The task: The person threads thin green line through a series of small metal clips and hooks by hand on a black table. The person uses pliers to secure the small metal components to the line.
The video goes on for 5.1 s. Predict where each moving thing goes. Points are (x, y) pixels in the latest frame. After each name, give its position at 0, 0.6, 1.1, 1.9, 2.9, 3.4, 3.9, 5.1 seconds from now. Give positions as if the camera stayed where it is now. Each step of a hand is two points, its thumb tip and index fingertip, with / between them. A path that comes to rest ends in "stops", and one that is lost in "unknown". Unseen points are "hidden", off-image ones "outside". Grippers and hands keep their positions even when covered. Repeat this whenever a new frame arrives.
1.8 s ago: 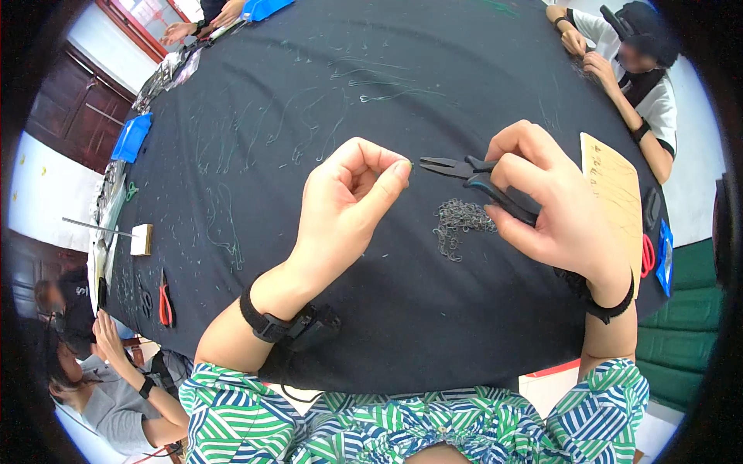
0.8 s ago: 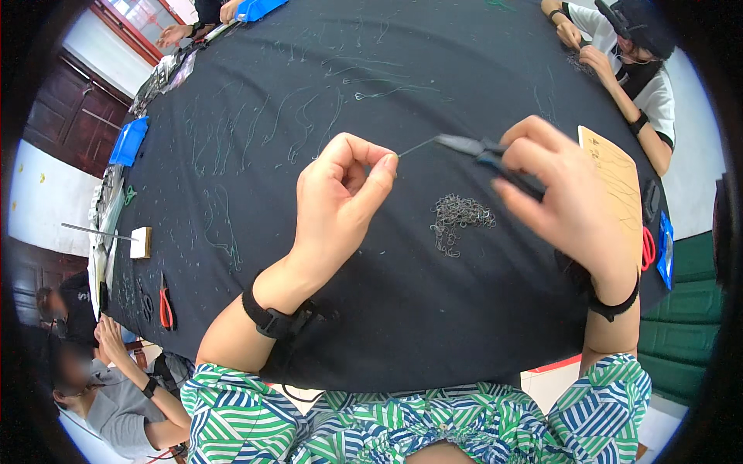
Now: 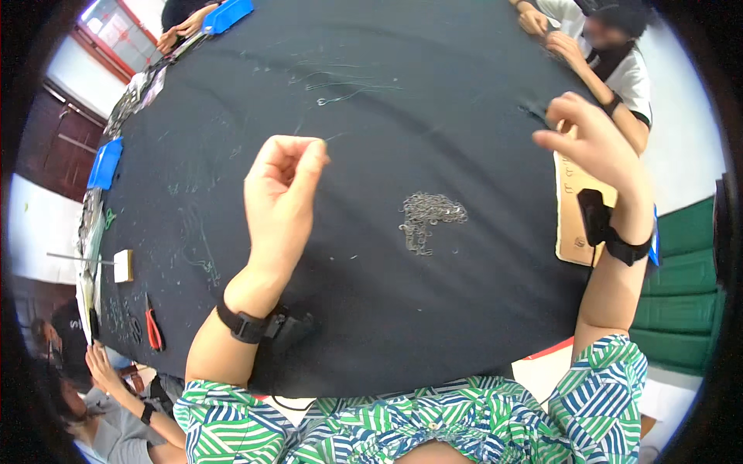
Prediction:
black pliers with blue-tipped handles: (543, 117) (503, 158) (509, 155) stops
thin green line with metal hooks: (337, 138) (397, 180) (413, 200) (416, 201) (412, 202) (414, 203) (432, 180) (535, 169)
left hand: (325, 146)/(325, 151) (382, 189)/(381, 179) (391, 202)/(392, 196) (394, 208)/(397, 201) (403, 204)/(404, 210) (406, 204)/(402, 217) (396, 202)/(390, 209) (488, 206)/(486, 211)
right hand: (552, 133)/(568, 125) (515, 168)/(518, 148) (423, 208)/(424, 202) (425, 203)/(431, 209) (426, 208)/(429, 204) (426, 206)/(430, 201) (478, 170)/(484, 163) (619, 111)/(593, 121)

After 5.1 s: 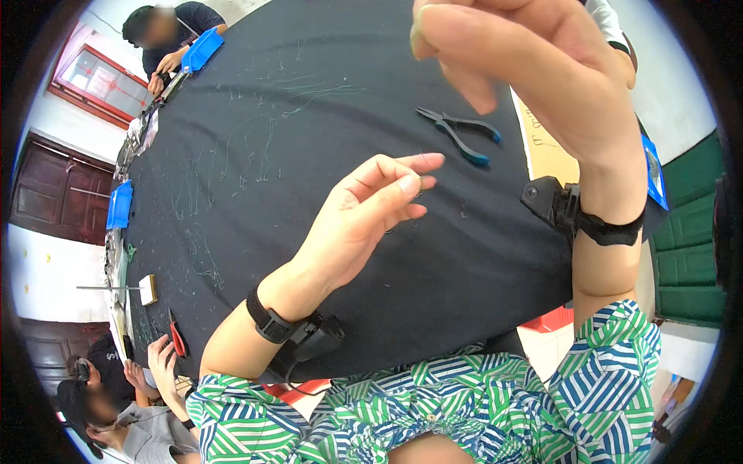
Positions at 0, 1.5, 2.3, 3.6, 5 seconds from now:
thin green line with metal hooks: (416, 128) (335, 168) (333, 170) (336, 164) hidden
left hand: (410, 178)/(413, 184) (324, 176)/(324, 178) (326, 178)/(323, 180) (320, 172)/(324, 175) (132, 260)/(132, 262)
right hand: (427, 19)/(419, 49) (357, 169)/(357, 153) (357, 172)/(360, 162) (364, 160)/(365, 149) (445, 136)/(452, 132)

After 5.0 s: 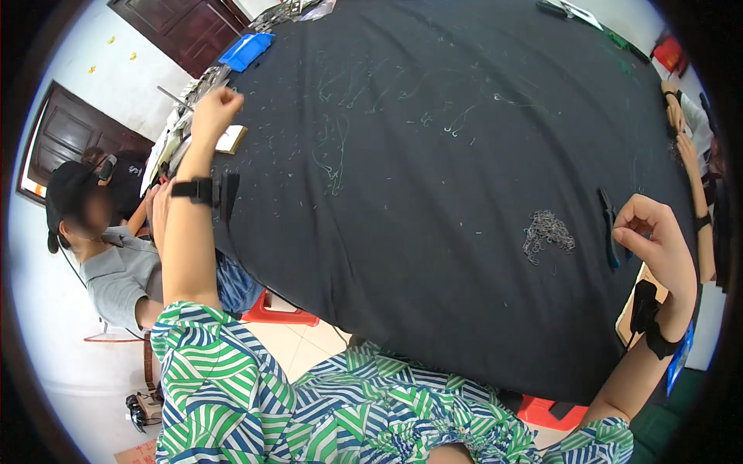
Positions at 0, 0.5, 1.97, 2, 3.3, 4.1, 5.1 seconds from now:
thin green line with metal hooks: hidden hidden hidden hidden (550, 232) (540, 238) (530, 220)
left hand: (239, 101)/(236, 103) (237, 161)/(236, 172) (486, 333)/(487, 325) (489, 330)/(490, 323) (523, 233)/(545, 215) (528, 237)/(522, 237) (525, 211)/(520, 216)
right hand: (618, 233)/(624, 235) (618, 239)/(622, 238) (638, 196)/(639, 197) (636, 195)/(637, 195) (567, 243)/(573, 236) (561, 247)/(566, 244) (568, 268)/(571, 268)

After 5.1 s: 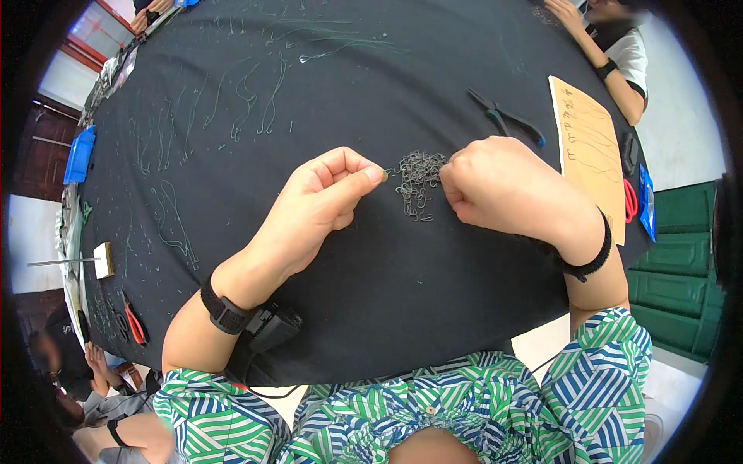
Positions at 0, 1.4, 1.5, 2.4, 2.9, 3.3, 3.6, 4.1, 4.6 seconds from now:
thin green line with metal hooks: (392, 173) (392, 168) (392, 167) (378, 158) (375, 168) (372, 177) (380, 179) (387, 177) (376, 171)
left hand: (377, 171)/(375, 178) (379, 169)/(382, 181) (379, 169)/(382, 180) (366, 164)/(363, 178) (359, 156)/(363, 167) (360, 158)/(362, 170) (368, 164)/(365, 178) unknown
right hand: (467, 194)/(471, 191) (410, 155)/(403, 149) (407, 158)/(400, 150) (399, 154)/(401, 146) (397, 175)/(401, 166) (387, 180)/(392, 169) (398, 180)/(403, 170) (409, 181)/(411, 175) (397, 171)/(399, 164)

